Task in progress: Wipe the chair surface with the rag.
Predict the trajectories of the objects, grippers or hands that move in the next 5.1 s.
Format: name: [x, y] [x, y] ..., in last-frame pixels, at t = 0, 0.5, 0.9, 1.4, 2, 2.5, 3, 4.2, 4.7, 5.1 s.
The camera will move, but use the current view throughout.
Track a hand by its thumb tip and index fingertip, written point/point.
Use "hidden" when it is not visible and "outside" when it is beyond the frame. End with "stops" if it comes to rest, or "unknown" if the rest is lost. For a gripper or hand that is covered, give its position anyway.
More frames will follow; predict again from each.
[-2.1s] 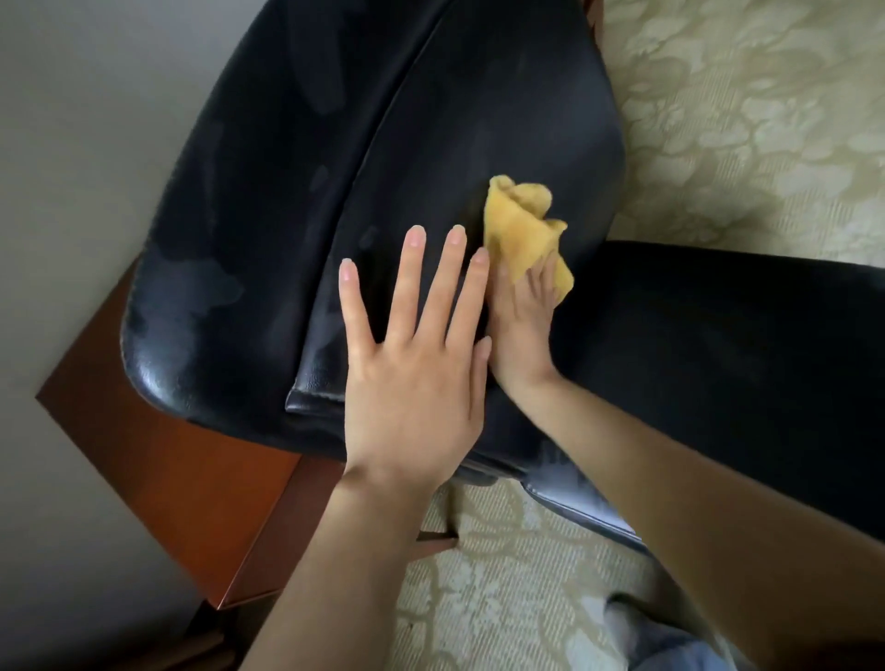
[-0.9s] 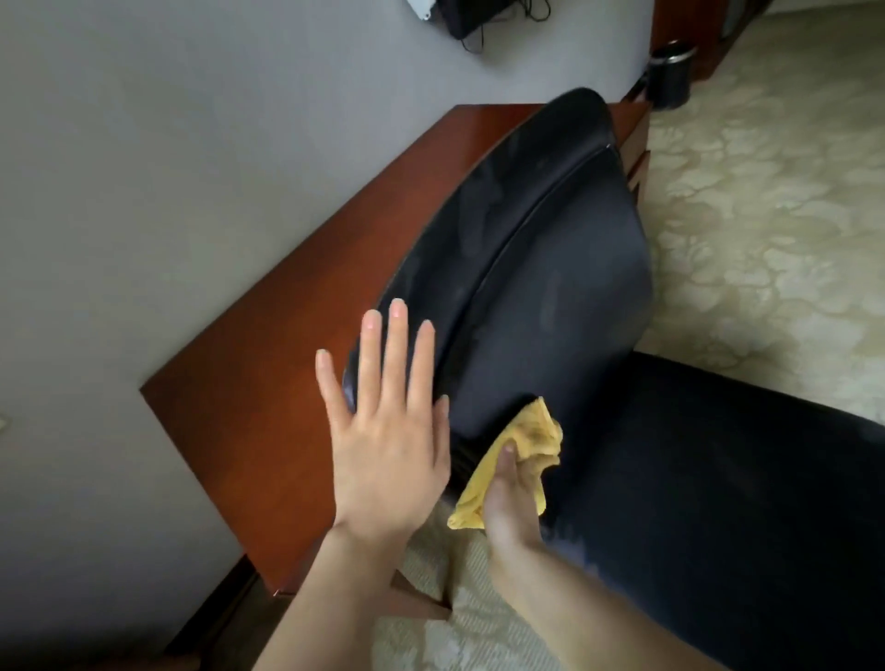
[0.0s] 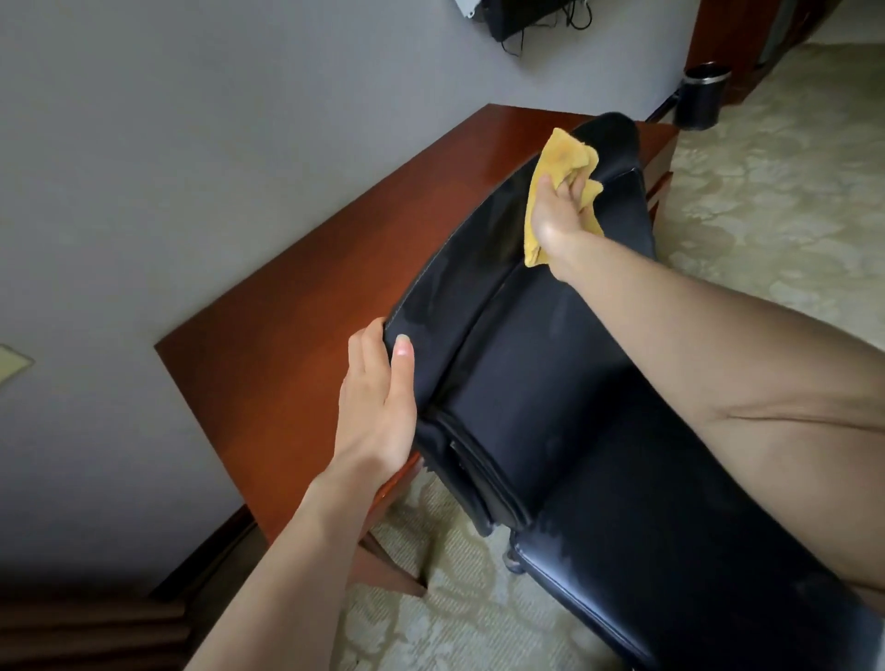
yellow rag: [564, 173] [510, 347] [582, 403] [522, 534] [533, 440] [471, 394] [553, 627] hidden hidden hidden
black office chair: [532, 346] [540, 330] [530, 341] [525, 350] [539, 340] [565, 377] [711, 633] outside outside outside
left hand: [399, 332]/[389, 311] [402, 337]/[386, 314] [417, 349]/[390, 316] [415, 351]/[391, 316] [404, 348]/[390, 317] [402, 426]/[379, 386] outside outside outside outside
right hand: [548, 175]/[574, 168] [480, 379]/[499, 341] [561, 402]/[571, 410] [529, 513]/[520, 506] [519, 432]/[514, 439] [461, 394]/[471, 375] outside/[502, 598] unknown

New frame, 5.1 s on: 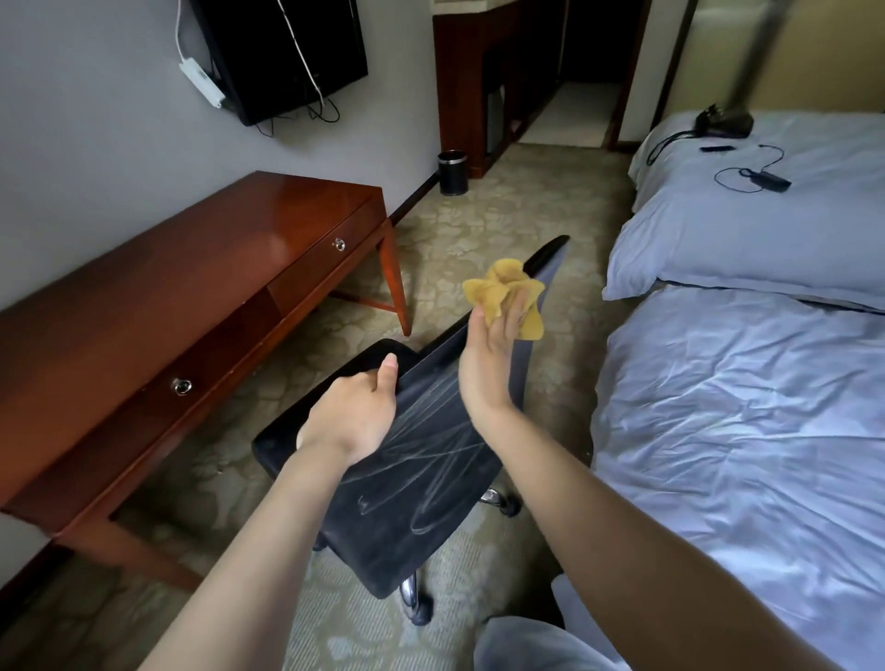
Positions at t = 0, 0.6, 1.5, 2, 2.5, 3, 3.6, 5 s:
yellow rag: [503, 293] [452, 321] [460, 303] [470, 333] [518, 217] [540, 202] [511, 274] [495, 338]
black office chair: [429, 443] [466, 443] [531, 412] [538, 400] [537, 399] [536, 393] [531, 421] [505, 423]
left hand: [382, 352]/[390, 399] [433, 354]/[430, 368] [454, 340]/[434, 382] [447, 376]/[417, 390] [443, 372]/[443, 392] [455, 369]/[437, 382] [424, 401]/[436, 364] [413, 453]/[381, 430]
right hand: [480, 301]/[516, 275] [449, 335]/[439, 333] [475, 299]/[459, 308] [486, 339]/[460, 314] [538, 220]/[518, 227] [550, 204]/[532, 197] [490, 317]/[468, 300] [489, 349]/[487, 345]

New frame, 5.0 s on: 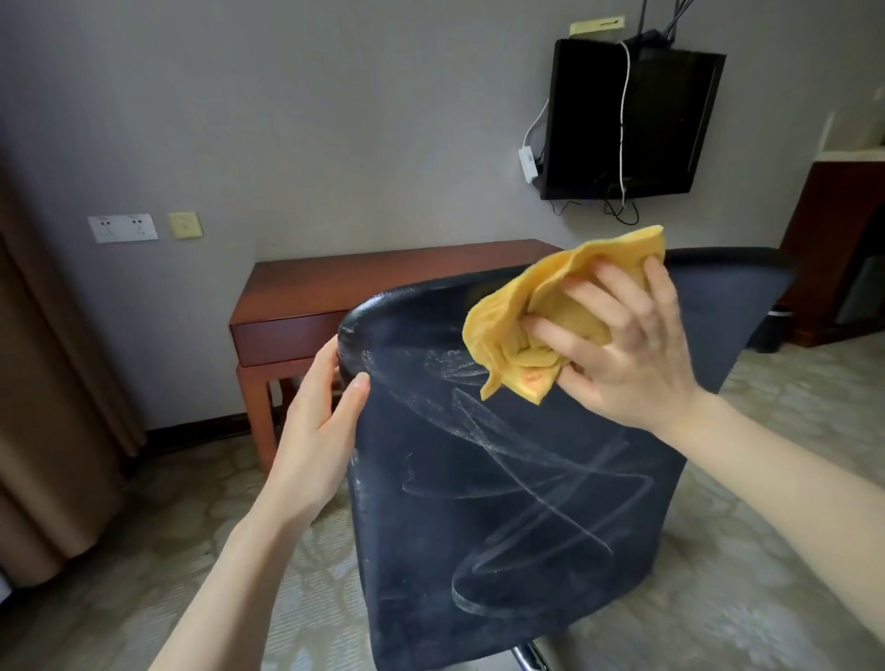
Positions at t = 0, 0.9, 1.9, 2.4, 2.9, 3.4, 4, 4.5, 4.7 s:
yellow rag: [546, 311] [456, 384] [351, 338] [469, 401] [425, 277] [470, 406] [531, 286] [521, 420] [561, 409]
black office chair: [512, 450] [513, 439] [499, 431] [512, 443] [517, 439] [522, 429] [556, 437] [544, 419] [533, 424]
left hand: [365, 368]/[357, 324] [391, 414]/[370, 377] [325, 460]/[352, 419] [353, 380]/[332, 321] [298, 344]/[341, 314] [321, 334]/[313, 322] [463, 286]/[422, 216] [533, 313]/[482, 246] [514, 316]/[465, 249]
right hand: [538, 332]/[521, 301] [479, 372]/[424, 374] [350, 377]/[323, 360] [493, 398]/[438, 396] [399, 310]/[362, 269] [485, 410]/[433, 411] [525, 308]/[479, 285] [531, 430]/[481, 422] [578, 408]/[529, 408]

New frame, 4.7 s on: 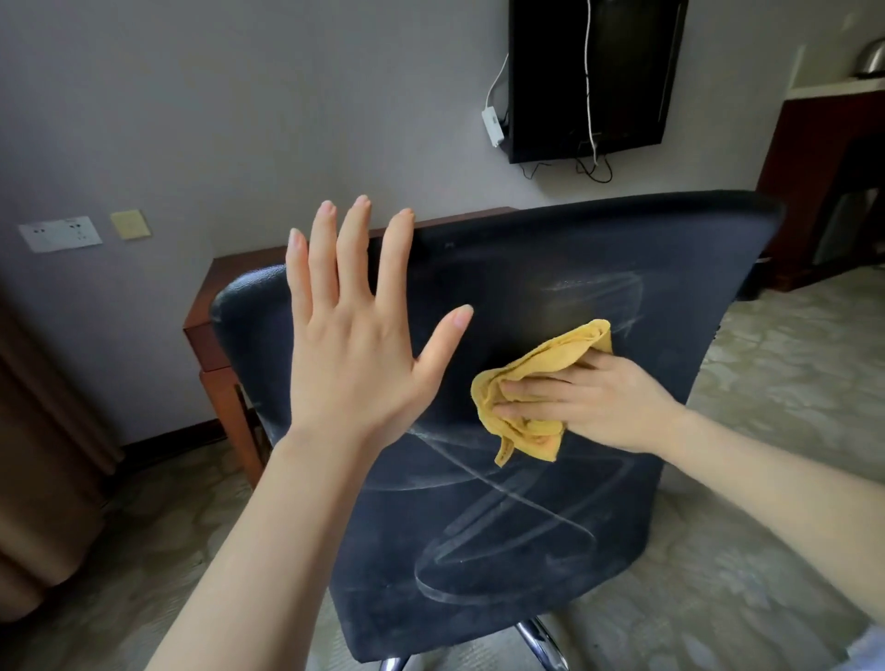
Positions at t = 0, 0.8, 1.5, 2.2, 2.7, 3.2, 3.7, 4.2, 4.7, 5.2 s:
yellow rag: [532, 387] [446, 334] [572, 332] [482, 385] [634, 365] [555, 312] [602, 427] [671, 301] [599, 280] [662, 418]
black office chair: [491, 415] [471, 414] [458, 451] [453, 439] [450, 448] [454, 420] [454, 422] [441, 423] [445, 419] [448, 430]
left hand: [457, 291]/[394, 217] [410, 263]/[375, 175] [424, 266]/[402, 205] [366, 261]/[356, 215] [383, 258]/[349, 222] [368, 261]/[334, 221] [381, 266]/[344, 222] [380, 268]/[344, 222] [361, 272]/[340, 226] [364, 275]/[345, 226]
right hand: [551, 385]/[497, 391] [433, 362]/[383, 333] [597, 322]/[526, 322] [500, 383]/[442, 373] [662, 359]/[587, 359] [536, 333]/[494, 306] [616, 428]/[565, 424] [656, 320]/[615, 302] [597, 268]/[562, 233] [676, 436]/[620, 407]

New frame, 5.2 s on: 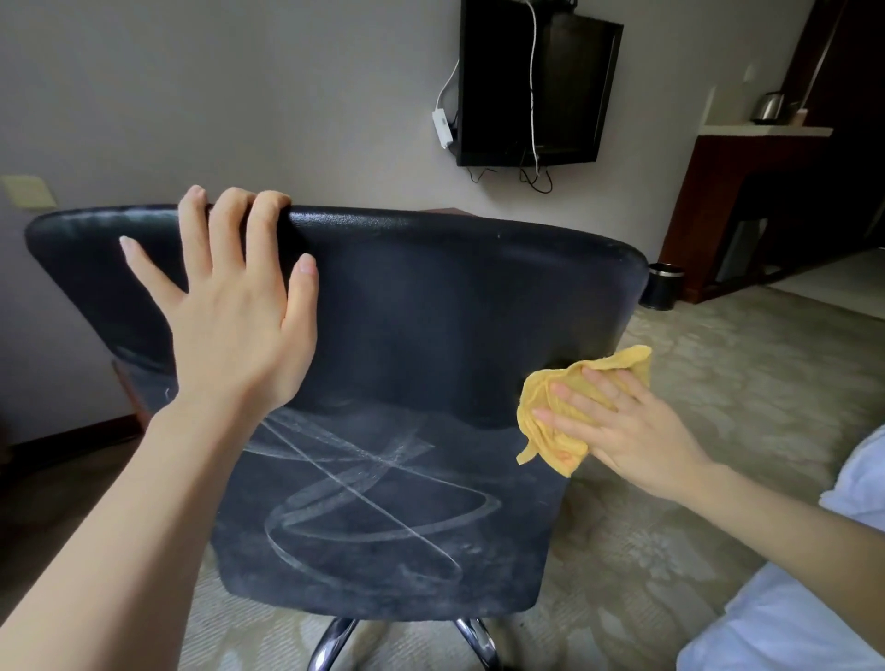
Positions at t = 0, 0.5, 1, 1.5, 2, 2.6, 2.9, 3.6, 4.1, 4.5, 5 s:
yellow rag: [574, 404] [506, 308] [355, 389] [475, 416] [420, 312] [478, 459] [543, 411] [378, 367] [383, 527] [382, 536] [370, 538]
black office chair: [373, 408] [372, 397] [395, 390] [374, 413] [373, 416] [375, 413] [370, 419] [378, 428] stops
left hand: [294, 254]/[276, 204] [291, 256]/[273, 203] [301, 252]/[274, 199] [292, 244]/[278, 200] [294, 246]/[283, 198] [285, 250]/[282, 197] [292, 247]/[288, 204] [320, 385]/[371, 377] [339, 462]/[390, 460] [307, 438]/[353, 434] [340, 416]/[381, 433]
right hand: [586, 420]/[538, 394] [500, 326]/[458, 296] [368, 407]/[318, 386] [509, 413]/[464, 416] [431, 332]/[383, 309] [510, 465]/[466, 459] [573, 417]/[534, 412] [401, 419]/[353, 334] [426, 499]/[382, 463] [462, 505]/[448, 509] [398, 486]/[377, 453]

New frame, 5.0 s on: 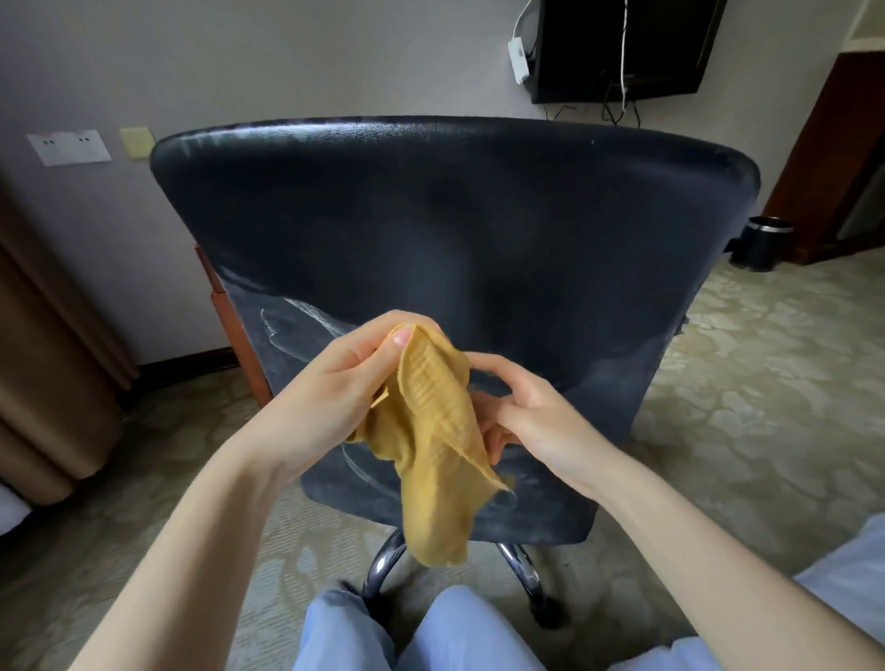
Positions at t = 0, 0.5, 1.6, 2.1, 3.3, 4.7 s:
yellow rag: [436, 436] [475, 448] [456, 452] [492, 408] [595, 402] [490, 408]
black office chair: [456, 318] [456, 318] [456, 318] [456, 318] [499, 305] [457, 311]
left hand: [413, 320]/[449, 341] [429, 427]/[450, 430] [359, 426]/[360, 454] [477, 357]/[504, 363] [594, 178]/[563, 119] [434, 195]/[413, 101]
right hand: [462, 399]/[443, 366] [480, 339]/[487, 375] [522, 397]/[547, 423] [488, 403]/[480, 363] [624, 404]/[578, 398] [530, 412]/[495, 416]

